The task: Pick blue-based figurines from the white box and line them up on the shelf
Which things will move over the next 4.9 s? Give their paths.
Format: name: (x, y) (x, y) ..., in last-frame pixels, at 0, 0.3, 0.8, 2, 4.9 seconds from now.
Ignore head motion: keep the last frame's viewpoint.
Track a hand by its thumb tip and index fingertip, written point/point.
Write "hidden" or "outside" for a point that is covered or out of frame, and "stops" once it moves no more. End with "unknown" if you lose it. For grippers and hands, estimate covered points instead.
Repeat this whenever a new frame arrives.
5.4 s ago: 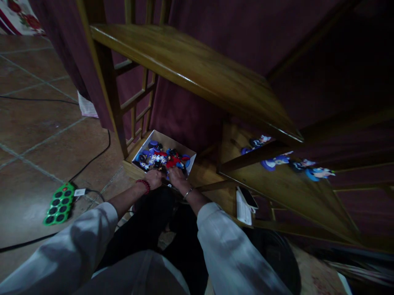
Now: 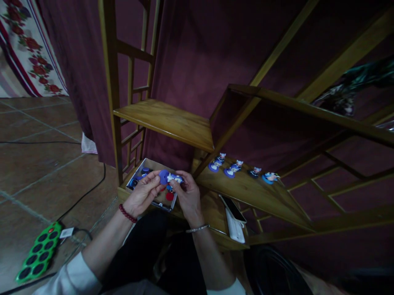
left hand: (160, 177)/(162, 172) (162, 177)/(163, 174) (166, 181)/(164, 178) (164, 185)/(163, 184) (158, 198)/(158, 195)
right hand: (173, 181)/(175, 173) (173, 182)/(174, 175) (175, 185)/(176, 178) (171, 188)/(170, 182) (162, 196)/(159, 196)

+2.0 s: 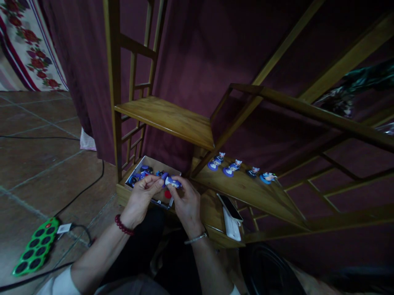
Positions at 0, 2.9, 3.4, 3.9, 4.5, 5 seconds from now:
white figurine with blue-purple base: (171, 182) hidden hidden (156, 195) stops
left hand: (164, 182)/(163, 181) (157, 196)/(156, 193) (152, 196)/(156, 196) stops
right hand: (171, 185)/(170, 179) (161, 194)/(158, 194) (160, 193)/(157, 194) (159, 194)/(157, 196) (159, 195)/(156, 198) (160, 196)/(157, 194)

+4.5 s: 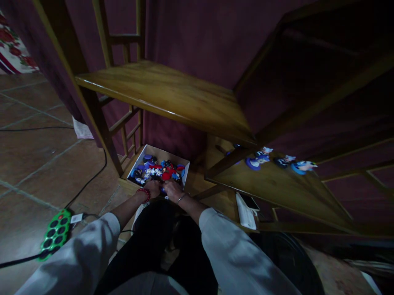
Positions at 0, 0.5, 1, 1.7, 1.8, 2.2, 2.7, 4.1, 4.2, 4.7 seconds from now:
white figurine with blue-purple base: (163, 188) (166, 190) (167, 184) (172, 193) (176, 197) (196, 206) (219, 217) (262, 227) (270, 226) (296, 219)
left hand: (158, 188)/(161, 190) (160, 191)/(163, 193) (166, 183)/(166, 186) (173, 195)/(173, 189) (176, 200)/(176, 193) (198, 219)/(198, 208) (219, 234)/(222, 219) (262, 248)/(262, 216) (267, 245)/(268, 217) (284, 228)/(292, 213)
right hand: (166, 188)/(164, 191) (168, 190)/(164, 187) (170, 185)/(168, 179) (175, 196)/(175, 185) (178, 199)/(178, 188) (196, 210)/(194, 203) (219, 230)/(216, 214) (262, 237)/(257, 217) (272, 240)/(266, 214) (296, 241)/(291, 216)

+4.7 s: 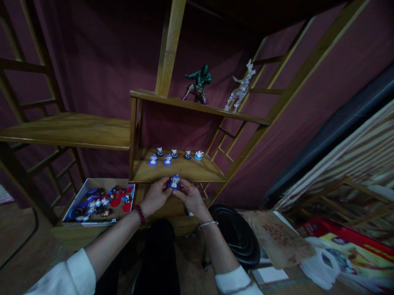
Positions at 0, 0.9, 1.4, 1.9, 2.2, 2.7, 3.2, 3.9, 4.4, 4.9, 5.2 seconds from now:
white figurine with blue-purple base: (175, 181) (184, 164) (182, 160) stops
left hand: (172, 190)/(176, 180) (180, 181)/(182, 172) (184, 178)/(181, 169) stops
right hand: (173, 192)/(173, 181) (181, 170)/(183, 165) (181, 165)/(182, 161) (179, 164)/(180, 159) stops

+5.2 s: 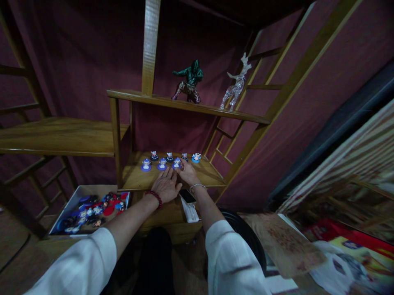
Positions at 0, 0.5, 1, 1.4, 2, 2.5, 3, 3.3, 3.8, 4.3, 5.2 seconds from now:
left hand: (181, 184)/(178, 173) (181, 184)/(177, 174) (181, 184)/(177, 174) (181, 184)/(177, 174) (181, 184)/(177, 175) (181, 184)/(177, 174) (181, 184)/(177, 175) (181, 185)/(177, 175) (180, 185)/(176, 176) (174, 190)/(176, 180) (174, 189)/(177, 180)
right hand: (176, 169)/(177, 159) (176, 168)/(176, 160) (176, 168)/(176, 161) (176, 169)/(176, 161) (176, 168)/(176, 161) (176, 169)/(176, 161) (176, 169)/(176, 161) (176, 169)/(177, 161) (177, 169)/(180, 160) (187, 169)/(185, 165) (170, 156)/(168, 151)

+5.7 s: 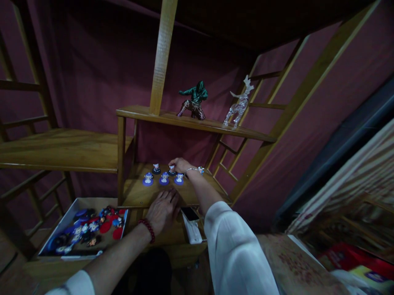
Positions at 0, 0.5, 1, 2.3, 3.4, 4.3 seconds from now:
left hand: (177, 208)/(181, 196) (176, 209)/(181, 196) (175, 209)/(181, 196) (173, 210)/(180, 197) (172, 215)/(179, 197) (172, 215)/(178, 196)
right hand: (172, 172)/(168, 167) (172, 172)/(169, 168) (173, 172)/(169, 168) (172, 170)/(170, 164) (177, 182)/(179, 171) (179, 182)/(179, 173)

